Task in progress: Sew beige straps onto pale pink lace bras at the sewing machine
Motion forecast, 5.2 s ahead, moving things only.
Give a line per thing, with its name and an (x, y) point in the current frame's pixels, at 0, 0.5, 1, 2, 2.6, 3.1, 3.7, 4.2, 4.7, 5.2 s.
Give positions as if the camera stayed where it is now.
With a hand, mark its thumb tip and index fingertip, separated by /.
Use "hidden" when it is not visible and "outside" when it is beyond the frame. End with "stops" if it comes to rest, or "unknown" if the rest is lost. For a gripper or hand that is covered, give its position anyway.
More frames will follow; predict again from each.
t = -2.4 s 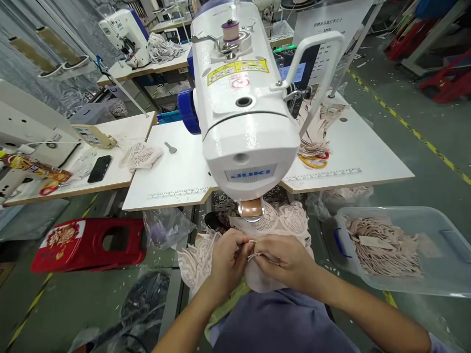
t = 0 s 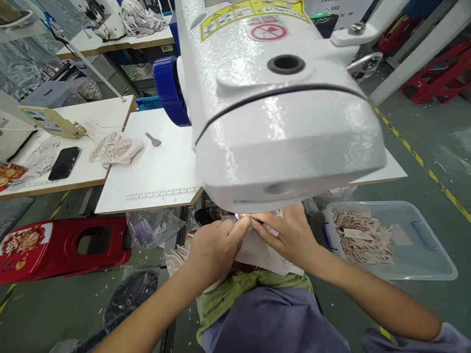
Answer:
pale pink lace bra: (261, 251) (261, 248) (277, 242) (280, 242) (282, 270) (210, 296) (248, 273) (257, 271) (279, 271) (285, 273)
beige strap: hidden hidden hidden hidden (267, 223) (200, 242) (235, 242) hidden hidden hidden
left hand: (232, 229)/(245, 219) (236, 233)/(249, 219) (243, 227)/(249, 226) (239, 226)/(246, 221) (254, 245)/(255, 248) (184, 259)/(192, 262) (232, 241)/(237, 243) (241, 238)/(244, 248) (253, 244)/(253, 253) (260, 249)/(256, 251)
right hand: (256, 219)/(250, 213) (265, 221)/(262, 205) (260, 201)/(247, 201) (258, 204)/(249, 193) (269, 249)/(271, 255) (197, 254)/(192, 243) (245, 249)/(239, 243) (245, 244)/(238, 246) (313, 155)/(305, 149) (303, 162)/(305, 155)

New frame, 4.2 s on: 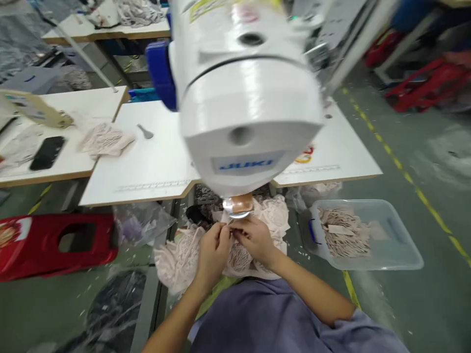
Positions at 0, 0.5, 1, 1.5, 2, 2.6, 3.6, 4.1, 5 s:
pale pink lace bra: (243, 257) (263, 256) (269, 258) (258, 262) (242, 261) (239, 259) (256, 259) (265, 261) (266, 227)
red and yellow scissors: hidden (293, 151) (289, 157) (323, 168) (261, 250) (261, 253) hidden hidden hidden
left hand: (229, 226)/(231, 236) (240, 232)/(241, 241) (246, 235)/(243, 239) (236, 228)/(240, 233) (234, 232)/(238, 241) (229, 227)/(235, 236) (218, 229)/(228, 225) (256, 237)/(253, 253) (234, 213)/(236, 206)
right hand: (233, 232)/(226, 235) (300, 152)/(293, 146) (290, 159)/(293, 152) (324, 176)/(321, 164) (265, 258)/(255, 240) (265, 266)/(254, 243) (284, 168)/(284, 168) (262, 226)/(248, 229) unknown

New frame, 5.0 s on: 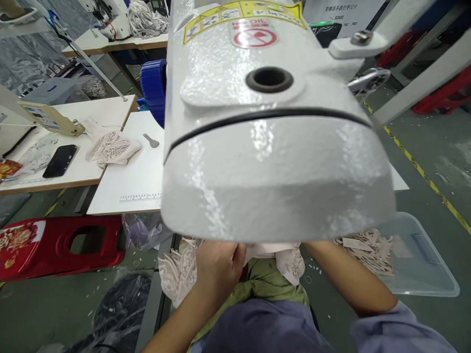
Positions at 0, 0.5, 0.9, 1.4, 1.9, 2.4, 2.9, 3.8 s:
pale pink lace bra: (276, 255) (268, 250) (265, 247) (273, 241) (272, 246) (242, 258) (305, 320) (257, 298)
left hand: (239, 236)/(242, 226) (235, 236)/(237, 228) (235, 236)/(237, 231) (245, 236)/(246, 229) (239, 238)/(244, 230) (184, 253)/(183, 254) (301, 303)/(290, 304) (249, 262)/(234, 283)

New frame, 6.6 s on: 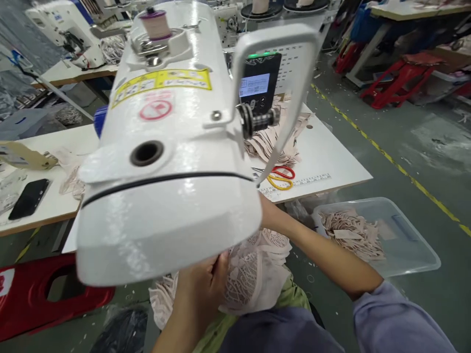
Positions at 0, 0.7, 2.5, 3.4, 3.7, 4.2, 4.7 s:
pale pink lace bra: (252, 270) (255, 260) (255, 263) (246, 258) (245, 257) (259, 255) (251, 291)
beige strap: hidden hidden hidden hidden hidden (250, 291) (146, 291)
left hand: (224, 251)/(232, 242) (226, 256)/(233, 242) (217, 257)/(207, 237) (202, 247)/(209, 236) (204, 248)/(209, 235) (240, 282)/(249, 299) (54, 271)/(47, 287)

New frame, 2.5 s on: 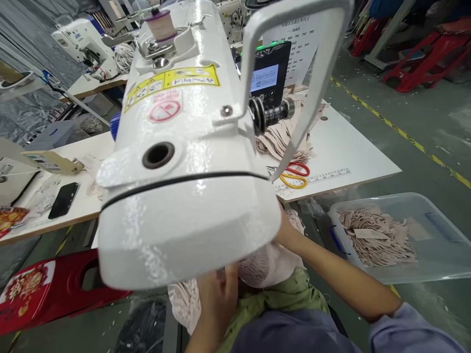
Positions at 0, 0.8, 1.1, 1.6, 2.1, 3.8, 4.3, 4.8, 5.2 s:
pale pink lace bra: (269, 263) (258, 257) (258, 256) (272, 255) (266, 291) (257, 279) (238, 274) (235, 292) (232, 288)
beige strap: hidden hidden hidden (264, 291) (163, 287) (249, 260) (235, 264) (244, 291) (232, 277)
left hand: (230, 256)/(219, 236) (214, 246)/(221, 235) (217, 247)/(220, 234) (253, 282)/(264, 299) (84, 266)/(79, 280) (247, 284)/(239, 279) (232, 278)/(238, 272) (249, 300)/(252, 299) (243, 283)/(245, 273)

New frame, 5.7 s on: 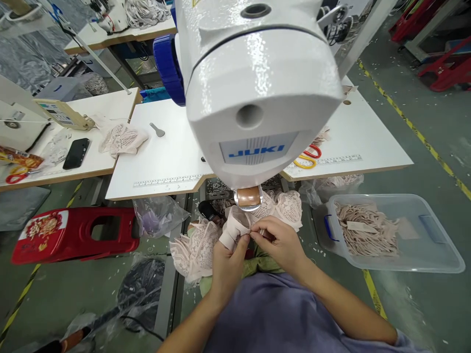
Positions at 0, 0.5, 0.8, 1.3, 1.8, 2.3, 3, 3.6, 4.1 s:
pale pink lace bra: (237, 231) (241, 236) (241, 232) (241, 229) (244, 225) (247, 226) (252, 220) (236, 210) (249, 213)
beige strap: (239, 227) (244, 232) (246, 229) (245, 226) (250, 222) (253, 225) (268, 210) hidden hidden
left hand: (249, 233)/(250, 224) (254, 243)/(259, 236) (258, 239)/(259, 238) (255, 234)/(256, 240) (256, 233)/(261, 237) (261, 232)/(260, 236) (201, 247)/(227, 207) (244, 227)/(251, 208) (246, 225)/(253, 199)
right hand: (253, 231)/(250, 233) (261, 244)/(258, 246) (260, 241)/(263, 244) (260, 236)/(259, 240) (268, 233)/(268, 231) (264, 234)/(265, 237) (268, 221)/(262, 220) (258, 196)/(276, 195) (260, 192)/(253, 195)

